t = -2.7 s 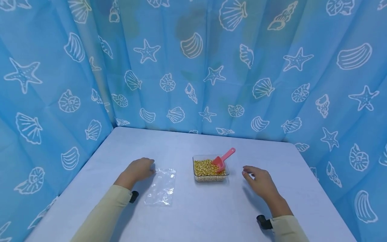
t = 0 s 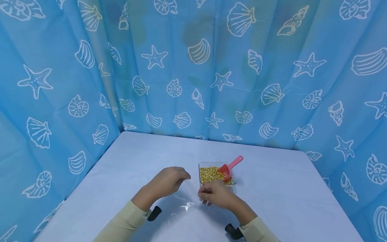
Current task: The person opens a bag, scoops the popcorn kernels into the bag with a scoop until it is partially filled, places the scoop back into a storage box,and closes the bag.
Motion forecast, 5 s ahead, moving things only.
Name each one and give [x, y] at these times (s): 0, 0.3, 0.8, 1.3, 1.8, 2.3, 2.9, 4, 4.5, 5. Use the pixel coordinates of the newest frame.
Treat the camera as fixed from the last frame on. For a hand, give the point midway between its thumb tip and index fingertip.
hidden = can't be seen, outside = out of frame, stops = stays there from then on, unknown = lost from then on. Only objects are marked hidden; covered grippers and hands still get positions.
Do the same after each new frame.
left hand: [191, 177] [190, 169] [200, 177] [198, 178] [198, 178] [196, 175] [196, 175] [194, 176] stops
right hand: [201, 193] [200, 186] [198, 179] [197, 179] [198, 179] [197, 179] [199, 178] [195, 177] stops

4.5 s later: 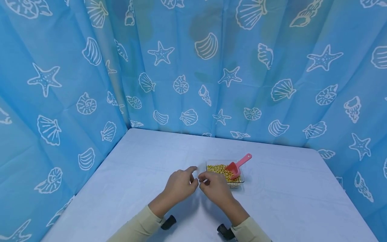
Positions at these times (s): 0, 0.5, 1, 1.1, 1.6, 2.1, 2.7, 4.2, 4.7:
clear plastic bag: [197, 194] [197, 193] [197, 192] [196, 192] [196, 193] [196, 187] [197, 185] [196, 183] [194, 183]
right hand: [201, 178] [202, 176] [201, 175] [201, 175] [200, 175] [204, 173] [208, 173] [205, 168] [236, 158]

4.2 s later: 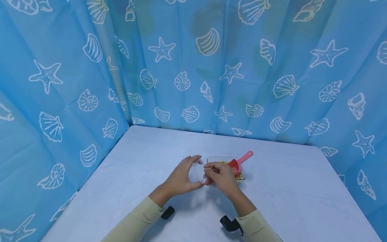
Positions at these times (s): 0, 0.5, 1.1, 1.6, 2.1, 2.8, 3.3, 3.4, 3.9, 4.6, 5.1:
pink plastic scoop: [238, 163] [235, 164] [237, 164] [237, 164] [238, 163] [241, 162] [241, 162] [241, 162] [237, 162] [230, 156] [223, 158]
right hand: [206, 166] [237, 155] [248, 151] [251, 149] [253, 149] [258, 150] [261, 151] [261, 151] [256, 152] [249, 146] [241, 146]

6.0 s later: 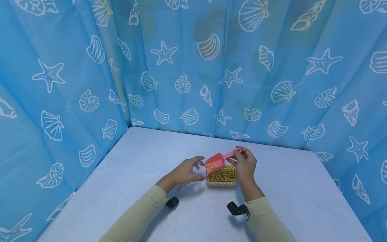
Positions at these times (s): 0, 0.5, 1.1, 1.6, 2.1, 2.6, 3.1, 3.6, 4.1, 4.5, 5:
pink plastic scoop: [219, 161] [218, 160] [224, 158] [239, 161] [235, 163] [231, 164] [232, 164] [232, 162] [228, 160] [224, 159] [222, 160]
right hand: [236, 146] [234, 145] [242, 144] [257, 149] [253, 151] [247, 153] [250, 156] [252, 154] [248, 151] [243, 149] [240, 149]

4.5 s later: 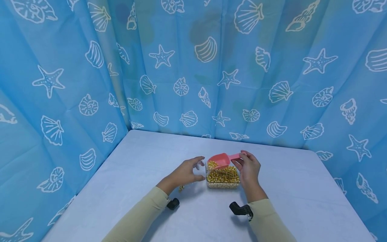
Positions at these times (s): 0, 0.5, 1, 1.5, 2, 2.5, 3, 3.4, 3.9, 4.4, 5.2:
pink plastic scoop: [223, 160] [221, 161] [221, 161] [220, 160] [219, 160] [218, 160] [217, 160] [215, 160] [218, 159] [237, 163] [238, 171]
right hand: [242, 150] [239, 149] [238, 149] [237, 147] [236, 146] [235, 145] [233, 144] [229, 144] [234, 144] [254, 149] [255, 157]

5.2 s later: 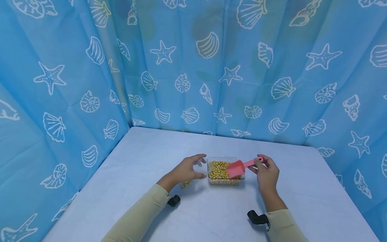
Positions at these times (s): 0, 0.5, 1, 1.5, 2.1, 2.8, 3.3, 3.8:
pink plastic scoop: [239, 167] [237, 168] [232, 165] [234, 163] [233, 158] [223, 159] stops
right hand: [257, 154] [255, 157] [250, 157] [253, 155] [252, 150] [242, 148] stops

